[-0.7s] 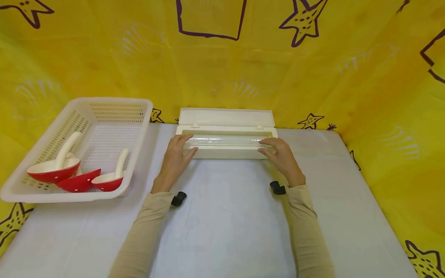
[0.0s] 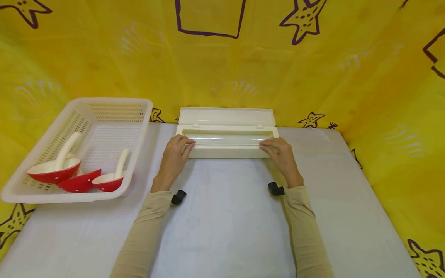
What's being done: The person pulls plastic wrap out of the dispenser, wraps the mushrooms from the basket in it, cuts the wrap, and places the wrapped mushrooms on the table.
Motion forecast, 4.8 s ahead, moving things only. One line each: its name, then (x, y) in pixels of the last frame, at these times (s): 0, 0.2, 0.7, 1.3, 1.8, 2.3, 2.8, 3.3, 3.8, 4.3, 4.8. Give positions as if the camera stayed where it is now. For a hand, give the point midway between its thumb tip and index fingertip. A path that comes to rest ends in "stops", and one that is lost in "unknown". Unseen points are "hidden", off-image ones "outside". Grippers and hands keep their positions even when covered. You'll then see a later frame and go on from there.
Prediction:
left hand: (191, 144) (191, 144) (190, 142) (189, 142) (189, 141) (188, 139) (187, 137) (186, 136) (186, 137) (188, 141) (189, 142)
right hand: (259, 146) (259, 145) (260, 144) (260, 144) (261, 143) (262, 142) (265, 139) (266, 138) (267, 140) (268, 142) (268, 145)

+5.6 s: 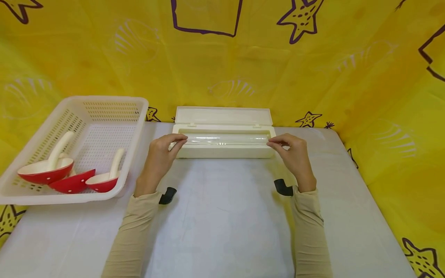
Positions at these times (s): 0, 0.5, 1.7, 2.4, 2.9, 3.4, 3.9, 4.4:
left hand: (182, 140) (181, 140) (179, 136) (177, 136) (176, 135) (175, 135) (172, 134) (168, 136)
right hand: (268, 143) (268, 142) (274, 139) (277, 137) (278, 137) (281, 136) (286, 137) (292, 140)

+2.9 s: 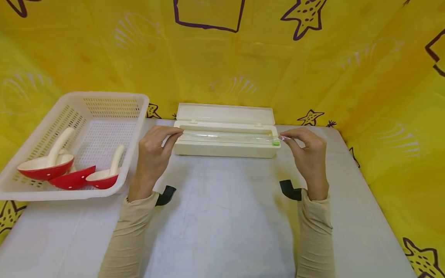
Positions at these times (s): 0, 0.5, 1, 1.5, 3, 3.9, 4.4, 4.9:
clear plastic wrap: (230, 137) (231, 136) (232, 137) (233, 139) (228, 160) (226, 178) stops
left hand: (177, 133) (176, 132) (174, 132) (170, 134) (164, 178) (171, 211) (174, 215) (176, 216)
right hand: (281, 135) (284, 135) (289, 136) (295, 139) (291, 182) (277, 213) (271, 212) (267, 214)

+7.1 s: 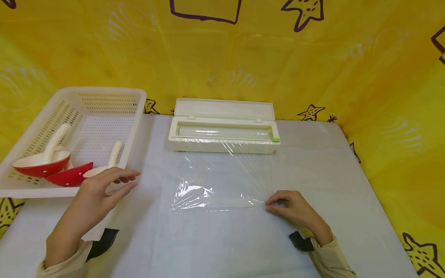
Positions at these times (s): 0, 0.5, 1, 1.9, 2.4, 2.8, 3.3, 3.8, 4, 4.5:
small red mushroom with white stem: (106, 167) (106, 167) (106, 167) (108, 169) (109, 171) (107, 171) (106, 159) (112, 153) (124, 154) (163, 158)
left hand: (131, 184) (111, 174) (107, 172) (105, 171) (107, 175) (106, 174) (97, 164) (102, 162) (113, 164) (153, 171)

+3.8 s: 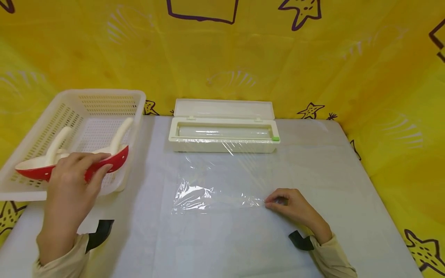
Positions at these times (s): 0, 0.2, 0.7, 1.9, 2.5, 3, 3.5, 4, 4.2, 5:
clear plastic wrap: (222, 178) (222, 178) (222, 178) (231, 181) (232, 182) (232, 182) (231, 182) (231, 182) (230, 182) (228, 167)
small red mushroom with white stem: (113, 154) (124, 155) (163, 159) (217, 168) (218, 169) (217, 172) stops
left hand: (103, 164) (114, 166) (153, 172) (205, 181) (205, 180) (201, 177) (185, 189) (177, 207) (179, 206) (174, 187)

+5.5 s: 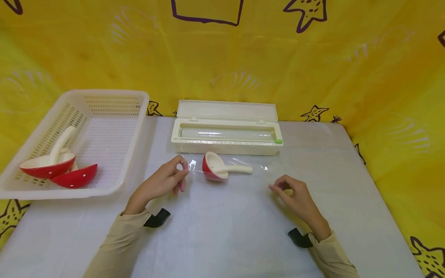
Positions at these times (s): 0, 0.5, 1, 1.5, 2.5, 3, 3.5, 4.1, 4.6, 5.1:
clear plastic wrap: (230, 162) (232, 159) (232, 158) (234, 157) (232, 158) (232, 158) (233, 159) (236, 155) stops
small red mushroom with white stem: (219, 168) (218, 161) (218, 160) (221, 160) (220, 162) (222, 166) (223, 168) (223, 157) stops
left hand: (184, 174) (187, 158) (192, 148) (197, 149) (203, 159) (206, 160) (209, 157) (206, 150) (215, 159) (215, 159)
right hand: (271, 191) (273, 169) (264, 156) (263, 157) (241, 171) (240, 173) (242, 171) (246, 164) (245, 165) (242, 169)

